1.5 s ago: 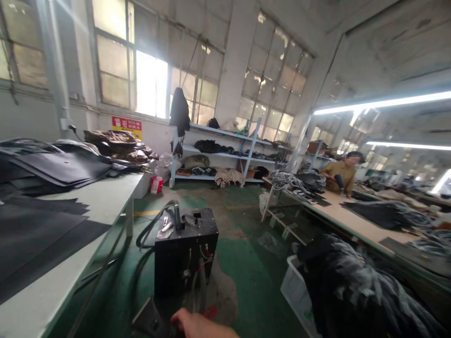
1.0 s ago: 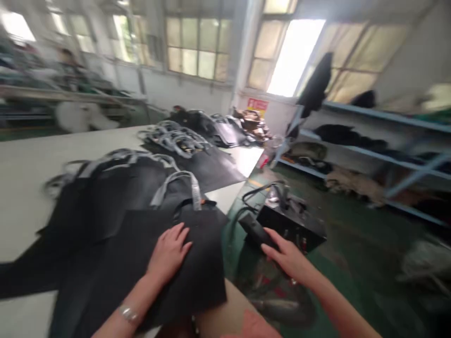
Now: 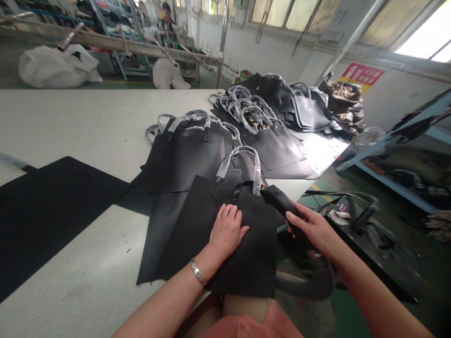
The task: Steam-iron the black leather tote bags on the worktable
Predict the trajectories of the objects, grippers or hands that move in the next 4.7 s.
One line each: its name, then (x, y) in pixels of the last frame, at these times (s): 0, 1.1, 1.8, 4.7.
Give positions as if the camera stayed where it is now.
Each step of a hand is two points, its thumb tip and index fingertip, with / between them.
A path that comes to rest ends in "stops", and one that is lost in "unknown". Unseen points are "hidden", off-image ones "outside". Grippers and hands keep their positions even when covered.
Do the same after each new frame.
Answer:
black handheld steam iron: (283, 206) (251, 212) (233, 218) hidden
black leather tote bag: (225, 239) (224, 245) (224, 246) outside
black leather tote bag: (185, 161) (185, 161) (185, 161) (178, 171)
left hand: (247, 227)/(242, 214) (246, 236)/(245, 236) (249, 248)/(247, 246) (191, 194)/(192, 180)
right hand: (286, 215)/(282, 203) (258, 221)/(251, 208) (241, 230)/(234, 214) unknown

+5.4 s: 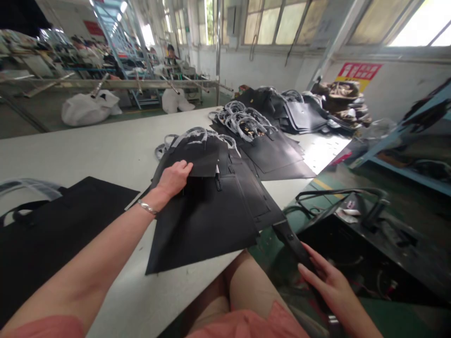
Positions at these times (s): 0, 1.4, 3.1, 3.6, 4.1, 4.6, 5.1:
black handheld steam iron: (295, 247) (272, 236) (309, 234) (307, 232) (305, 231) (286, 217) (283, 204)
black leather tote bag: (189, 164) (195, 186) stops
left hand: (186, 171)/(192, 167) (254, 233)/(254, 237) (270, 206)/(270, 205) unknown
right hand: (300, 261)/(299, 243) (282, 261)/(277, 237) (319, 248)/(314, 238) unknown

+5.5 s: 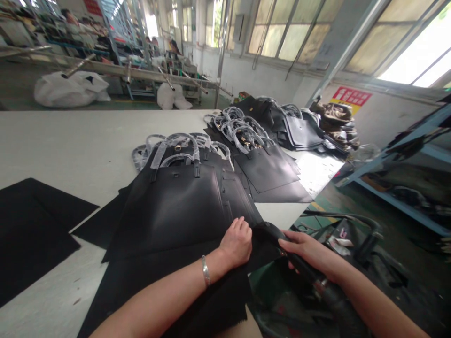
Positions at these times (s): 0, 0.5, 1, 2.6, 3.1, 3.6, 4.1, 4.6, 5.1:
black handheld steam iron: (276, 238) (271, 222) (277, 223) hidden (260, 233) (250, 219) stops
black leather tote bag: (169, 208) (169, 208) (169, 208) (176, 210) (175, 253) (170, 245) stops
left hand: (250, 241)/(249, 233) (249, 243)/(249, 236) (248, 242)/(249, 236) (207, 219)/(204, 197) (206, 229)/(206, 218) (213, 198)/(210, 199) (224, 192)/(223, 191) stops
right hand: (275, 239)/(275, 241) (275, 226)/(271, 221) (279, 229)/(275, 219) unknown

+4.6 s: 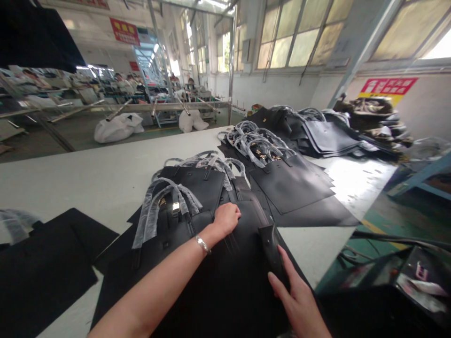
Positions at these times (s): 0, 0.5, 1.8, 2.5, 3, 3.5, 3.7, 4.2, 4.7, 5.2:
black handheld steam iron: (272, 252) (275, 251) (284, 253) (260, 233) (261, 237) (282, 241) (284, 252) (282, 253) (282, 256) (277, 251)
left hand: (238, 212)/(237, 216) (239, 214)/(237, 217) (240, 212)/(243, 214) (233, 222)/(230, 220) (227, 218)/(229, 216) (243, 220)/(241, 220) (244, 220)/(243, 222) (242, 215)/(240, 218) (244, 218)/(244, 222) (241, 225)/(241, 231)
right hand: (273, 270)/(278, 247) (276, 270)/(281, 246) (283, 264)/(291, 247) (256, 230)/(253, 227) (257, 230)/(256, 227) (283, 246)/(284, 234) (285, 260)/(287, 244) (287, 269)/(289, 250) (285, 271)/(288, 249) (279, 265)/(280, 243)

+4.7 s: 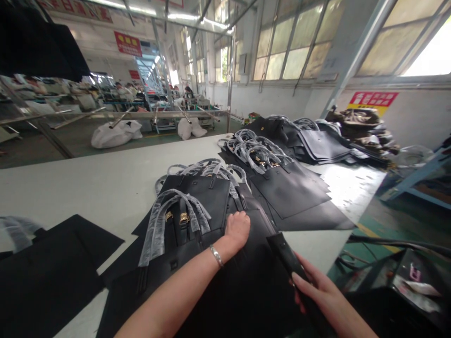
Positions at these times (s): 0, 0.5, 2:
black handheld steam iron: (287, 258) (282, 254) (290, 283)
black leather tote bag: (183, 300) (183, 300) outside
left hand: (248, 223)/(247, 227) (246, 229)/(246, 235) (265, 320)/(261, 291)
right hand: (290, 271)/(291, 252) (285, 266)/(284, 246) (301, 301)/(292, 274)

